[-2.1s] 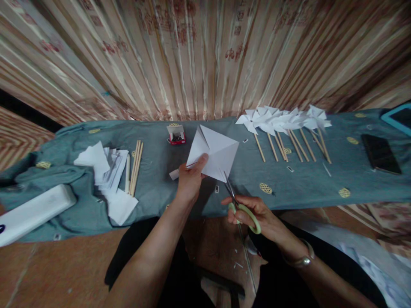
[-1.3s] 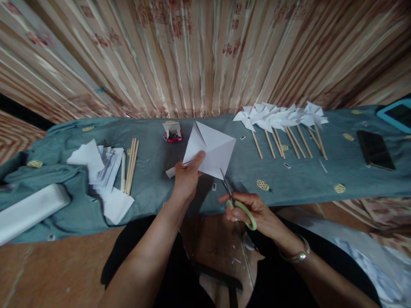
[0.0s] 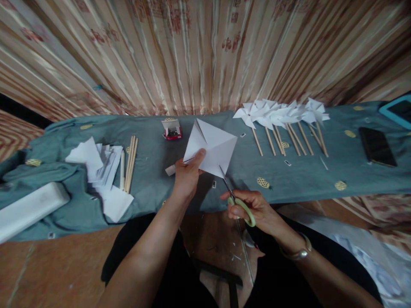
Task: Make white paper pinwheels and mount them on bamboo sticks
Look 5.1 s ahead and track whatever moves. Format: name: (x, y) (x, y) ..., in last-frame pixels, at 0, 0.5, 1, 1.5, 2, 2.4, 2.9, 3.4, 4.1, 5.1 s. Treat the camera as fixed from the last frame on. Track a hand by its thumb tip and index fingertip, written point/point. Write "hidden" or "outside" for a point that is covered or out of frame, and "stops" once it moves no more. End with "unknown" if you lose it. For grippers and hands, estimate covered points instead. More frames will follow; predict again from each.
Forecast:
white paper square with diagonal cuts: (210, 148) (210, 148) (210, 148) (214, 151) (216, 152) (217, 153) (219, 155) (221, 156) (221, 156) (211, 148)
green-handled scissors: (233, 198) (232, 198) (233, 198) (234, 197) (234, 196) (235, 195) (236, 195) (236, 194) (236, 194) (245, 195)
left hand: (206, 151)/(205, 152) (207, 150)/(204, 152) (207, 148)/(204, 152) (212, 151)/(209, 154) (212, 153)/(209, 155) (213, 154)/(210, 155) (214, 156)/(212, 156) (217, 158)/(215, 156) (218, 158)/(216, 157) (208, 151)/(205, 152)
right hand: (228, 209)/(221, 202) (227, 210)/(222, 202) (228, 210)/(222, 203) (228, 208)/(223, 201) (228, 207)/(224, 200) (229, 208)/(225, 201) (229, 206)/(225, 200) (230, 204)/(225, 200) (229, 204)/(226, 200) (239, 207)/(231, 201)

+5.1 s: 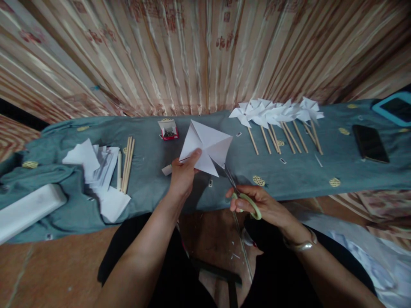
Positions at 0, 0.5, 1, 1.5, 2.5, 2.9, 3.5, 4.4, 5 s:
white paper square with diagonal cuts: (205, 147) (227, 172) (230, 181) (232, 165) (217, 155) (204, 146) (213, 151) (213, 151) (216, 153)
green-handled scissors: (240, 193) (269, 161) (256, 169) (261, 163) (246, 174) (237, 197) (238, 193) stops
left hand: (203, 150)/(200, 152) (223, 169)/(220, 169) (228, 178)/(224, 178) (226, 169)/(230, 167) (219, 161)/(212, 162) (207, 152)/(201, 155) (215, 157)/(208, 159) (214, 158)/(207, 158) (216, 160)/(210, 162)
right hand: (234, 205)/(226, 200) (252, 169)/(252, 161) (242, 181)/(244, 170) (244, 168)/(249, 164) (236, 181)/(234, 180) (232, 208)/(225, 202) (230, 204)/(226, 200) (229, 207)/(225, 199) (228, 208)/(226, 200)

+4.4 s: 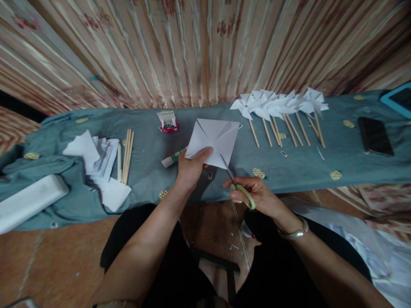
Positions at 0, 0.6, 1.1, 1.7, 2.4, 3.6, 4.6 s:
white paper square with diagonal cuts: (213, 142) (215, 144) (216, 144) (220, 147) (221, 147) (220, 150) (220, 156)
green-handled scissors: (236, 184) (236, 183) (236, 183) (236, 183) (235, 182) (234, 182) (270, 164)
left hand: (213, 149)/(206, 150) (216, 151)/(209, 153) (216, 151)/(209, 154) (218, 154)/(212, 158) (219, 154)/(212, 159) (219, 154)/(213, 157) (217, 159)/(214, 159)
right hand: (227, 197)/(224, 190) (226, 198)/(225, 191) (226, 198)/(224, 190) (226, 197)/(225, 189) (226, 196)/(227, 191) (225, 197)/(226, 191) (269, 173)/(276, 167)

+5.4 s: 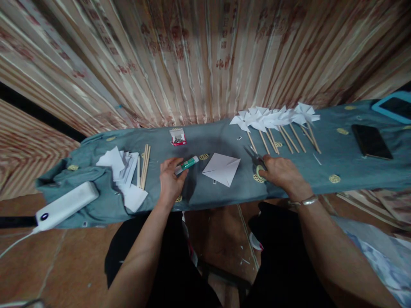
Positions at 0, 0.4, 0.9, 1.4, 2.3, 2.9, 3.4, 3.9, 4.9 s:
green and white glue stick: (187, 165) (186, 164) (197, 161) (219, 173) (237, 156) (233, 157) (231, 157) (228, 156) hidden
white glue stick cap: (178, 171) (176, 170) (187, 171) (207, 181) (190, 169) stops
left hand: (186, 170)/(185, 160) (181, 171)/(181, 165) (195, 171)/(193, 166) (216, 183)/(216, 178) (194, 171)/(196, 161) (229, 189)/(228, 176) stops
right hand: (261, 170)/(265, 163) (259, 169)/(265, 159) (259, 170)/(259, 158) (231, 176)/(228, 165) (234, 157)/(233, 159) (227, 162)/(230, 160) (226, 163)/(230, 161) (222, 164)/(226, 161) unknown

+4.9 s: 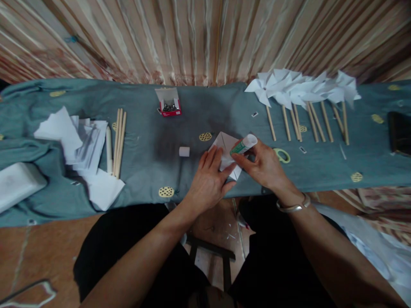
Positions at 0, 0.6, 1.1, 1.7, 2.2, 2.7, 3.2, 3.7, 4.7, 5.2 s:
green and white glue stick: hidden hidden (238, 141) (240, 145) (242, 141) (239, 140) (262, 127) (239, 142) (221, 153) (187, 149)
white glue stick cap: (184, 151) (184, 151) (184, 151) (184, 151) (184, 151) (184, 151) (184, 151) (190, 152) (202, 157) (173, 155)
left hand: (235, 183)/(236, 164) (235, 184)/(235, 166) (235, 184)/(235, 165) (235, 184)/(235, 165) (235, 184)/(235, 166) (235, 184)/(235, 165) (225, 174)/(226, 150) (189, 156)/(191, 147) (204, 162)/(205, 151) (185, 155)/(183, 145)

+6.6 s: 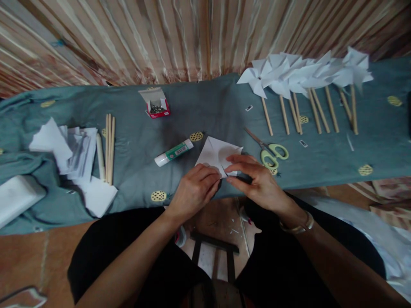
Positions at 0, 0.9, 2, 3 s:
right hand: (229, 180)/(225, 174) (224, 172)/(225, 173) (228, 170)/(218, 167) (227, 172)/(214, 167)

